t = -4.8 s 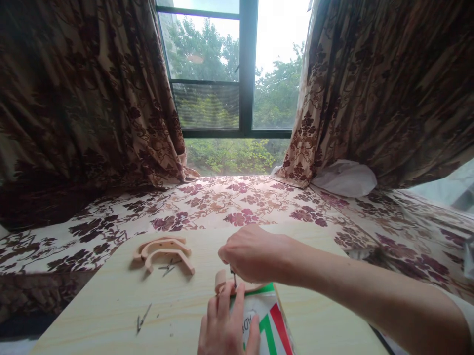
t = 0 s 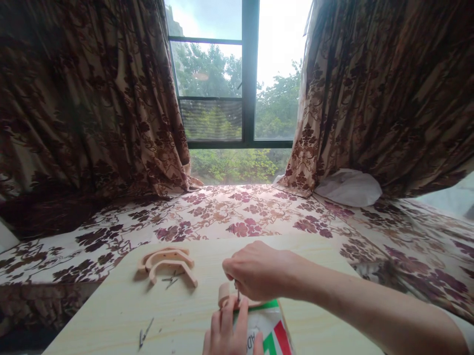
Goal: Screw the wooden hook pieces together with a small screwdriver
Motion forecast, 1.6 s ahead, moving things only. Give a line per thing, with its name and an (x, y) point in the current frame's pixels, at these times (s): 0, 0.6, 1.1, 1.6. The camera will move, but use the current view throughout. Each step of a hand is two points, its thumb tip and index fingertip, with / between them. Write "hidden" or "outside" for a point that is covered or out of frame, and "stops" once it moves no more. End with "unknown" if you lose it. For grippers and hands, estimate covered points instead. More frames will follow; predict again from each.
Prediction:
right hand: (242, 282)/(236, 281) (240, 282)/(228, 273) (243, 280)/(242, 281) (241, 283)/(240, 283)

